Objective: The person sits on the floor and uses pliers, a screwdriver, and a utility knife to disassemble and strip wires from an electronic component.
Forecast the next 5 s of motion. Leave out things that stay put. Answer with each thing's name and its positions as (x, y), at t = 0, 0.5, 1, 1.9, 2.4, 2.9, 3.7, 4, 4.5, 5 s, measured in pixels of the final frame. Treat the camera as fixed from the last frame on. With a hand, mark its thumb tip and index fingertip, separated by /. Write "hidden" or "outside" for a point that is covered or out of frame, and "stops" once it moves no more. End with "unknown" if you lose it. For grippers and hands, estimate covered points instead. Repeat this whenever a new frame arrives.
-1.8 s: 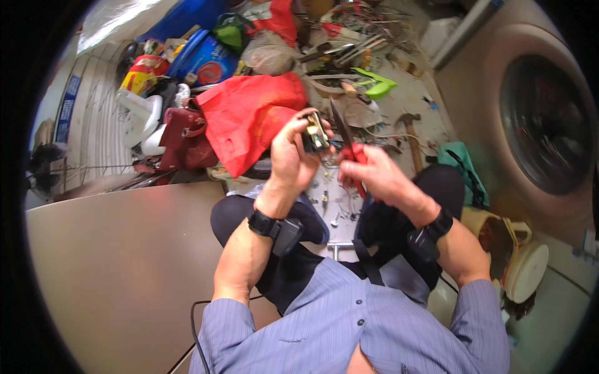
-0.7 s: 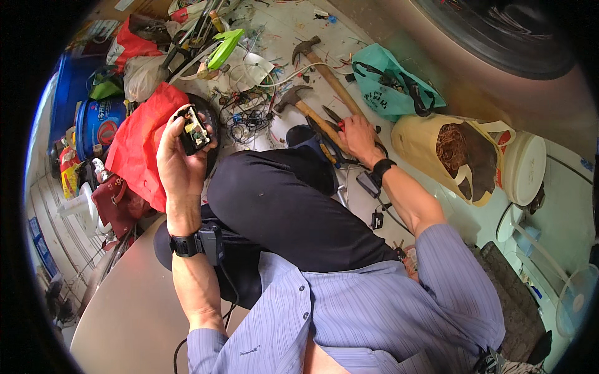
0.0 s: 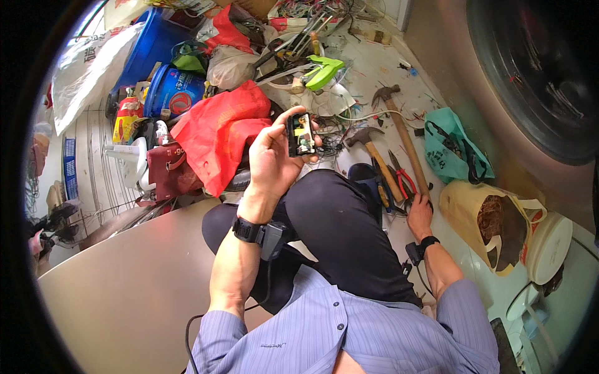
opened black power adapter with circuit board: (300, 135) (296, 137) (290, 132) (256, 136) (230, 145) (236, 142) (238, 146) (240, 149) (223, 145) (215, 147)
large black scissors: (403, 203) (405, 209) (431, 246) (335, 209) (183, 240) (196, 223) (198, 227) (202, 231) (195, 232) (191, 254)
left hand: (279, 124)/(303, 108) (282, 131)/(293, 109) (275, 122)/(288, 114) (240, 126)/(250, 118) (213, 133)/(221, 129) (222, 133)/(228, 125) (232, 138)/(239, 129) (232, 137)/(239, 129) (193, 142)/(213, 130) (180, 138)/(210, 133)
right hand: (414, 209)/(418, 195) (416, 214)/(422, 195) (428, 251)/(435, 243) (402, 169)/(397, 148) (290, 217)/(288, 205) (297, 213)/(297, 199) (295, 200)/(299, 202) (296, 205)/(300, 207) (280, 210)/(283, 212) (278, 219)/(281, 221)

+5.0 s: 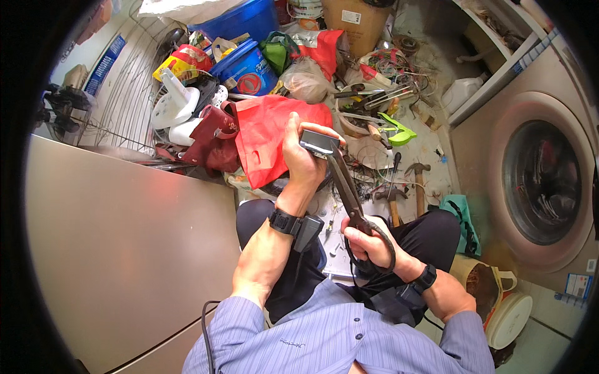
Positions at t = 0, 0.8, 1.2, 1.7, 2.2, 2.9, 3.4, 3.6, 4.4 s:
opened black power adapter with circuit board: (319, 144) (318, 134) (334, 132) (334, 149) (341, 157) (340, 156) (330, 139) (324, 141) (316, 143)
large black scissors: (358, 220) (413, 199) (462, 201) (422, 260) (429, 250) (429, 250) hidden hidden hidden
blue and yellow handled pliers: hidden hidden hidden (389, 242) (389, 242) (396, 233) (411, 138) (371, 153) (359, 164)
left hand: (287, 115)/(325, 131) (293, 113)/(317, 120) (317, 107)/(334, 117) (321, 121)/(344, 136) (328, 129)/(350, 146) (321, 130)/(342, 144) (310, 116)/(327, 127) (309, 119)/(320, 129) (317, 129)/(313, 135)
right hand: (347, 229)/(344, 233) (402, 215)/(395, 206) (449, 197)/(443, 201) (408, 269)/(419, 268) (401, 248)/(406, 247) (392, 242)/(393, 245) (408, 171)/(394, 160) (370, 183)/(371, 173) (375, 182)/(378, 173)

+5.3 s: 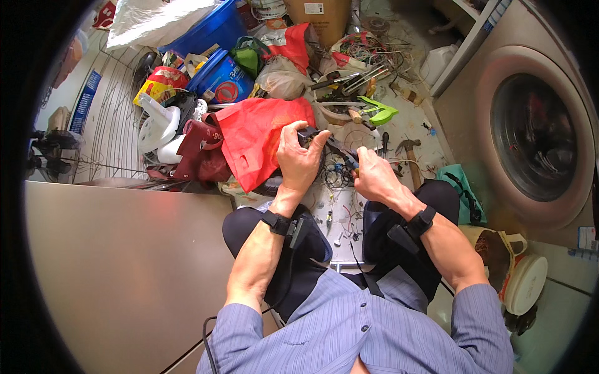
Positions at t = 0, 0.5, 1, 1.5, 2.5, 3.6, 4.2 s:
opened black power adapter with circuit board: (309, 138) (306, 149) (302, 141) (307, 141) (310, 146) (303, 111) (300, 117)
blue and yellow handled pliers: (349, 157) (347, 161) (347, 158) (347, 159) (345, 170) (327, 156) (329, 157)
left hand: (322, 130)/(304, 126) (301, 125)/(307, 133) (310, 126)/(306, 133) (314, 127)/(308, 133) (325, 133)/(317, 137) (322, 98)/(310, 109) (321, 102)/(310, 113)
right hand: (362, 171)/(362, 160) (368, 174)/(364, 161) (360, 175)/(363, 164) (363, 176)/(364, 171) (359, 187)/(360, 179) (322, 174)/(330, 156) (331, 184)/(340, 180)

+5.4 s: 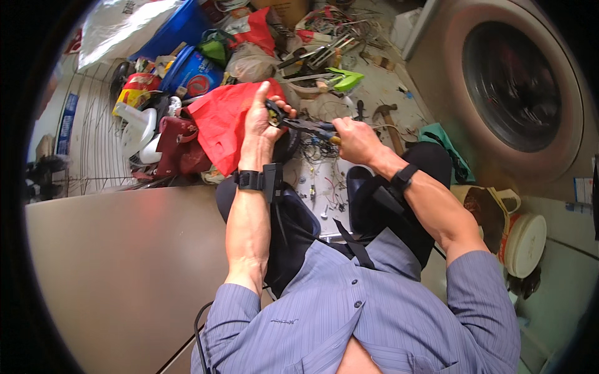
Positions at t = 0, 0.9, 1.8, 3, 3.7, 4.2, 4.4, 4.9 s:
opened black power adapter with circuit board: (275, 113) (267, 119) (274, 114) (288, 151) (286, 155) (274, 138) stops
blue and yellow handled pliers: (315, 128) (312, 140) (319, 132) (331, 159) (326, 158) (320, 156) (318, 157) (315, 158)
left hand: (262, 82)/(272, 97) (250, 97)/(264, 106) (281, 101)/(271, 109) (299, 155)/(305, 141) (284, 133)/(293, 139) (257, 122)/(273, 125) (255, 123)/(272, 126) (247, 122)/(270, 127)
right hand: (339, 140)/(336, 128) (327, 151)/(334, 147) (342, 145)/(343, 132) (355, 155)/(353, 145) (348, 164)/(349, 156) (336, 170)/(343, 166) (333, 173)/(342, 169) (331, 173)/(337, 169)

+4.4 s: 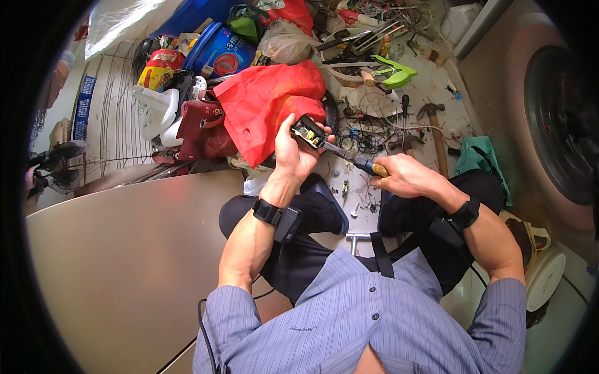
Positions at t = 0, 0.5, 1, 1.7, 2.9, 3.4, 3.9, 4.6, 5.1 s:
opened black power adapter with circuit board: (309, 133) (306, 132) (309, 136) (306, 133) (310, 134) (319, 127) (327, 135) (336, 140) (333, 144)
blue and yellow handled pliers: (358, 161) (356, 162) (353, 167) (351, 169) (359, 155) (365, 144) (365, 143) (372, 154) (373, 153)
left hand: (290, 113)/(310, 119) (281, 112)/(307, 120) (291, 116)/(307, 120) (288, 116)/(304, 116) (292, 111)/(308, 120) (339, 130)/(328, 114) (342, 148)/(338, 122) (342, 154)/(342, 133) (343, 157)/(336, 144)
right hand: (374, 182)/(383, 177) (371, 183)/(378, 177) (368, 189)/(375, 180) (363, 190)/(375, 182) (374, 178)/(382, 172) (383, 162)/(383, 143) (394, 158)/(386, 136) (394, 171)/(393, 157) (398, 169)/(396, 154)

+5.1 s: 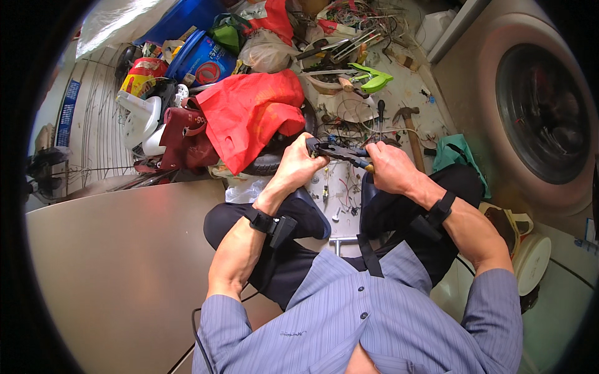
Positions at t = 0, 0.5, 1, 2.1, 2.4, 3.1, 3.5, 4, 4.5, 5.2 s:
opened black power adapter with circuit board: (314, 148) (319, 158) (319, 162) (303, 135) (295, 129) (303, 106) (311, 118) (309, 158) (316, 172) (327, 176)
blue and yellow handled pliers: (352, 155) (358, 162) (359, 167) (342, 155) (332, 148) (444, 73) (414, 156) (391, 209) (392, 220) (398, 232)
left hand: (324, 160)/(317, 148) (329, 175)/(327, 159) (327, 182)/(330, 163) (314, 128)/(313, 132) (305, 125)/(306, 125) (309, 89)/(310, 93) (310, 100)/(313, 98) (310, 144)/(316, 147) (317, 165)/(321, 166) (325, 167)/(329, 172)
right hand: (377, 169)/(374, 155) (381, 170)/(374, 158) (379, 173)/(372, 162) (364, 171)/(363, 163) (356, 168)/(357, 159) (445, 113)/(429, 91) (408, 177)/(409, 172) (390, 222)/(391, 219) (392, 232)/(397, 227) (393, 243)/(405, 232)

